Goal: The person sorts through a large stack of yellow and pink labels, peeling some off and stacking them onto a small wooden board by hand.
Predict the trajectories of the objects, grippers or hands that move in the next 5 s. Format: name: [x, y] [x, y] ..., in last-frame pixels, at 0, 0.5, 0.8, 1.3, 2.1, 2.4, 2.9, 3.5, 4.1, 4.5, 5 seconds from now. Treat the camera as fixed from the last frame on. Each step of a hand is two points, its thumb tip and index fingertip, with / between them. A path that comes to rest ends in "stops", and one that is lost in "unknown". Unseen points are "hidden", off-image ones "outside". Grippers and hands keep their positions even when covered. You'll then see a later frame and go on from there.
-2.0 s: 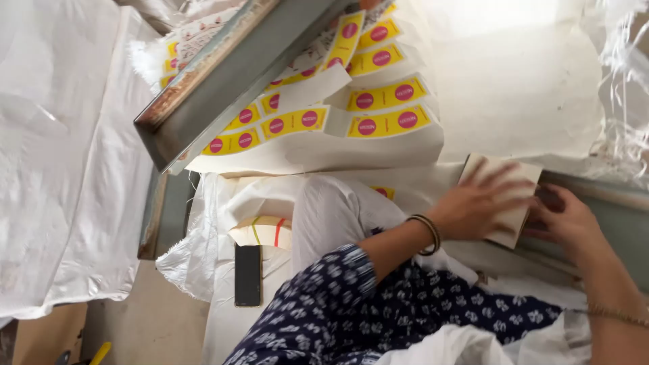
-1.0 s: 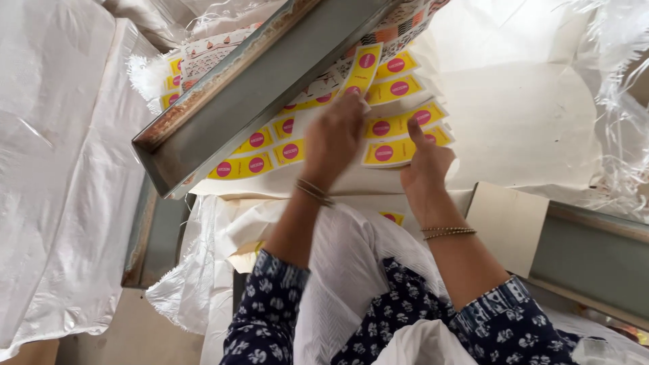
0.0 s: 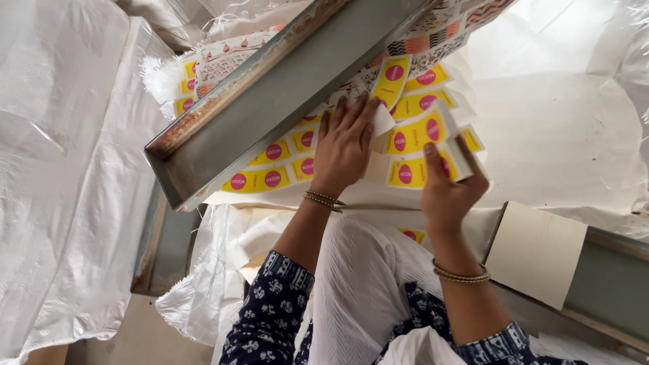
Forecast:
first bundle of yellow and pink labels: [428, 147] [425, 150] [434, 153] [390, 157] [542, 240] [494, 303] [523, 327] [500, 321] [479, 302] [485, 318] [362, 319]
left hand: [370, 125]/[374, 98] [369, 124]/[368, 96] [371, 127]/[369, 99] [371, 130]/[369, 101] [375, 133]/[376, 113] [464, 269]/[474, 262] [510, 344]/[484, 305] [466, 294]/[462, 280] [443, 283]/[446, 269] [448, 297]/[426, 253] [278, 329]/[302, 273]
right hand: [430, 145]/[449, 134] [442, 145]/[455, 133] [440, 159]/[453, 150] [399, 161]/[405, 138] [535, 236]/[562, 209] [506, 281]/[505, 264] [522, 323]/[526, 308] [523, 308]/[516, 295] [516, 286]/[505, 274] [475, 315]/[484, 287] [374, 320]/[370, 286]

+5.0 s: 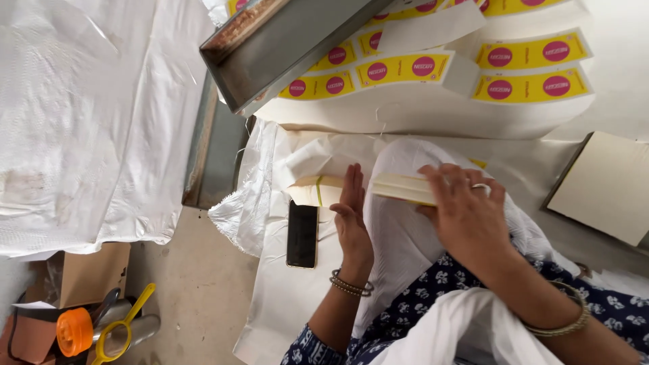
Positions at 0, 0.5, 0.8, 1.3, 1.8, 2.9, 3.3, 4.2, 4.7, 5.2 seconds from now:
first bundle of yellow and pink labels: [418, 190] [410, 191] [425, 197] [411, 192] [408, 189] [411, 184] [410, 183] outside outside outside
left hand: [331, 205]/[349, 168] [416, 186]/[396, 139] [410, 175]/[412, 155] [359, 166]/[370, 143] [396, 203]/[381, 154] [354, 196]/[356, 154] [389, 187]/[390, 165] outside outside [609, 105]/[631, 40]
right hand: [422, 205]/[422, 171] [421, 205]/[416, 176] [536, 157]/[502, 136] [421, 209]/[430, 181] [420, 204]/[432, 176] [405, 194]/[411, 166] [411, 202]/[414, 170] outside outside outside

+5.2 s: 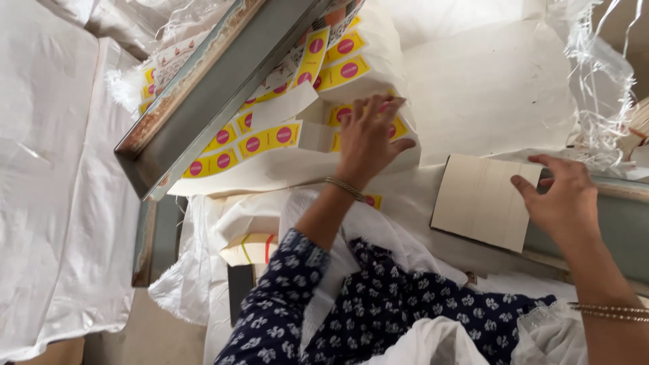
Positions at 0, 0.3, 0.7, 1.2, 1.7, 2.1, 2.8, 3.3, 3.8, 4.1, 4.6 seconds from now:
second bundle of yellow and pink labels: [360, 124] [360, 124] [371, 122] [340, 115] [349, 116] [314, 104] [311, 111] [335, 108] [346, 109] [351, 114] [363, 117]
left hand: [410, 145]/[402, 98] [391, 129]/[384, 91] [367, 125]/[368, 98] [328, 91]/[341, 65] [279, 98]/[273, 75] [285, 92]/[282, 67] [282, 94]/[277, 68] stops
right hand: [514, 181]/[535, 160] [485, 178]/[493, 159] [377, 90]/[377, 97] [329, 102]/[336, 84] [327, 122]/[349, 106] [303, 117]/[311, 92] [302, 124]/[303, 94] [317, 116]/[331, 101] [328, 124]/[342, 113] [336, 125]/[348, 110] [346, 118]/[365, 105]

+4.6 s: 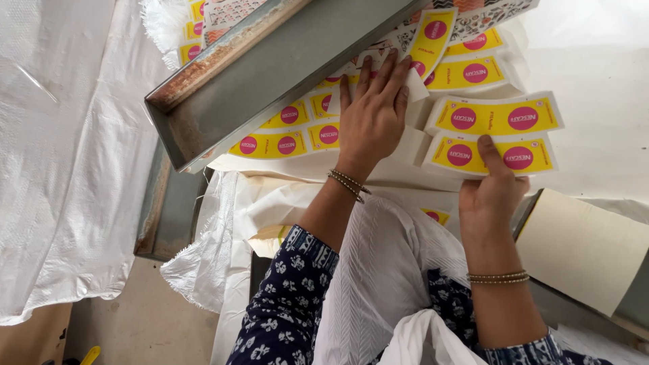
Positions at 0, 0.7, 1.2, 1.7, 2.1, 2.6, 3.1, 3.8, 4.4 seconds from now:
second bundle of yellow and pink labels: [492, 135] [602, 244] [607, 296] outside outside outside outside [594, 324] [477, 317]
left hand: [405, 90]/[405, 58] [407, 96]/[411, 62] [591, 277]/[583, 266] outside outside/[634, 298] [636, 310]/[616, 279] [627, 299]/[629, 284] [631, 322]/[621, 295] [378, 285]/[392, 252]
right hand: [484, 134]/[510, 123] [608, 252]/[622, 225] [641, 304]/[634, 287] outside outside outside outside [602, 299]/[581, 280] [459, 332]/[489, 289]

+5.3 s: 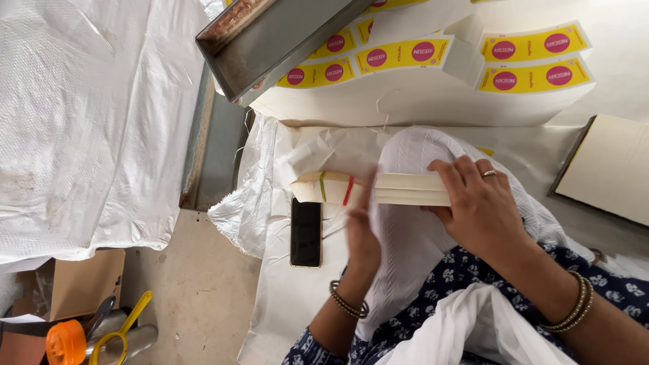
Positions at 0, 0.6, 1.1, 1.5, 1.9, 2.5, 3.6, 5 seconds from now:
second bundle of yellow and pink labels: [421, 190] [435, 191] [428, 194] [411, 184] [415, 187] [419, 185] outside outside
left hand: [360, 213]/[374, 167] [435, 164]/[419, 124] [431, 203]/[410, 155] [379, 195]/[365, 152] [362, 211]/[373, 165] [400, 195]/[396, 166] outside [578, 100]/[604, 48]
right hand: [433, 205]/[432, 166] [527, 163]/[478, 132] [443, 213]/[442, 159] [405, 204]/[409, 152] [408, 202]/[416, 167] [432, 205]/[425, 168] outside outside

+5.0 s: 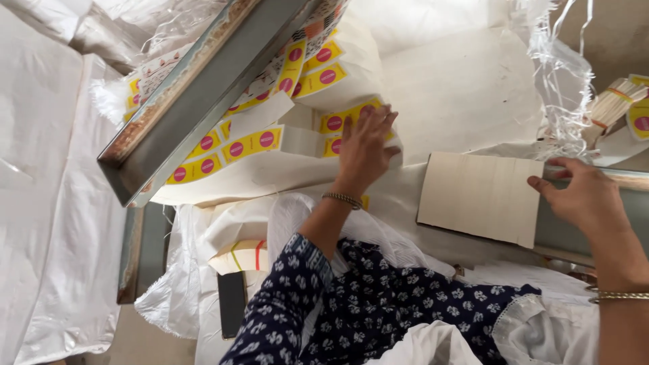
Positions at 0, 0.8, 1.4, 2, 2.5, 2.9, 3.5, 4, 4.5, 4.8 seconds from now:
third bundle of yellow and pink labels: [353, 129] [356, 129] [331, 123] [311, 113] [324, 119] [319, 119] [319, 124] [426, 124] [384, 219] [402, 240]
loose white paper label: [262, 115] [262, 115] [263, 114] [279, 121] [293, 120] stops
left hand: [397, 152]/[395, 113] [359, 136]/[368, 128] [304, 105]/[318, 83] [274, 103]/[265, 79] [268, 101]/[262, 78] [266, 102]/[260, 80] [267, 103]/[261, 81] [272, 102]/[264, 78] [371, 210]/[378, 205] [395, 218]/[396, 210]
right hand: [528, 182]/[554, 163] [367, 111]/[368, 112] [342, 121]/[349, 112] [310, 126]/[318, 116] [330, 124]/[343, 112] [321, 124]/[332, 114] [331, 128]/[347, 114] [445, 122]/[457, 93] [399, 209]/[411, 194] [413, 224]/[411, 215]

